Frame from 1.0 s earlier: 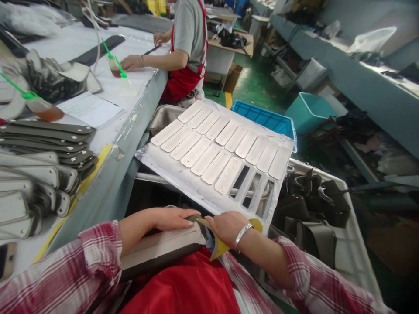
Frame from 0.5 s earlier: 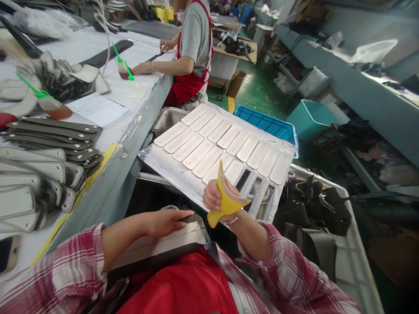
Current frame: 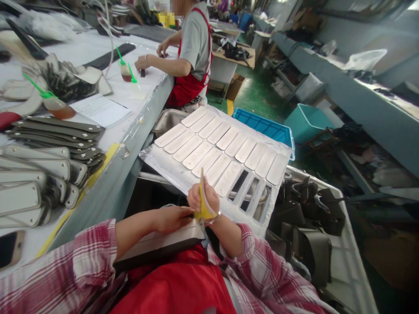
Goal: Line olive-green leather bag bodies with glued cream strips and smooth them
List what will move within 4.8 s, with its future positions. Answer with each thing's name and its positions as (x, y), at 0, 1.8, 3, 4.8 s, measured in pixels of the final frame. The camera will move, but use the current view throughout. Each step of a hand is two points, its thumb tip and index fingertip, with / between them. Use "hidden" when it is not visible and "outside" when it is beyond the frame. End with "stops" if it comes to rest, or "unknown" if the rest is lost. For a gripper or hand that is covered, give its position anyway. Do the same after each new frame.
olive-green leather bag body with cream strip: (156, 244) (156, 247) (148, 246) (131, 242)
yellow flat smoothing tool: (205, 204) (210, 212) (220, 254) hidden
left hand: (195, 220)/(199, 216) (196, 225)/(196, 222) (194, 246)/(198, 234) (193, 249)/(205, 229)
right hand: (207, 175)/(201, 196) (220, 189)/(207, 208) (214, 252)/(209, 243) unknown

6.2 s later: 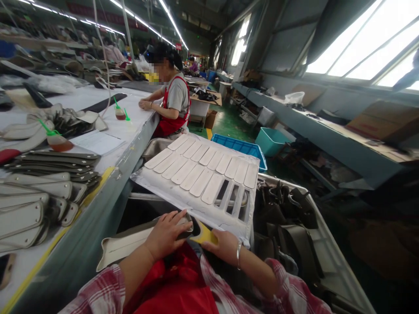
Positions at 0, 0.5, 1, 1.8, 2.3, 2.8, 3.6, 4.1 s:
olive-green leather bag body with cream strip: (139, 241) (143, 237) (143, 234) (143, 234) (142, 233) (145, 233) (143, 236) (138, 236)
yellow flat smoothing tool: (204, 235) (200, 230) (198, 228) (196, 228) (196, 226) (196, 229) (194, 227) (194, 233)
left hand: (186, 238)/(193, 223) (185, 235)/(193, 223) (183, 233)/(192, 221) (181, 232)/(184, 230) (186, 236)/(184, 210) (195, 239)/(185, 206) (189, 239)/(185, 206) (183, 242)/(183, 208)
right hand: (203, 244)/(213, 242) (200, 245)/(205, 228) (199, 241)/(201, 227) (197, 239)/(199, 225) (196, 239)/(197, 227) (195, 239)/(197, 226) (191, 238)/(197, 226) (185, 245)/(194, 236)

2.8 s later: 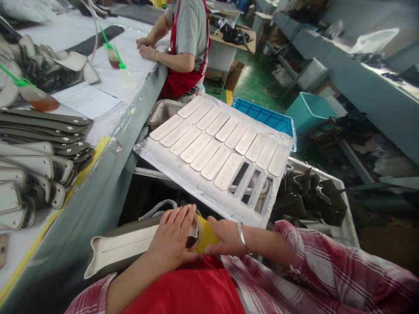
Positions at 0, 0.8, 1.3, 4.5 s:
olive-green leather bag body with cream strip: (139, 242) (137, 243) (132, 241) (137, 229)
yellow flat smoothing tool: (206, 235) (204, 234) (203, 239) (202, 204)
left hand: (203, 252)/(194, 206) (197, 248)/(193, 206) (188, 251)/(191, 206) (195, 253)/(191, 220)
right hand: (204, 253)/(208, 228) (199, 254)/(207, 230) (191, 258)/(203, 239) (190, 200)/(189, 209)

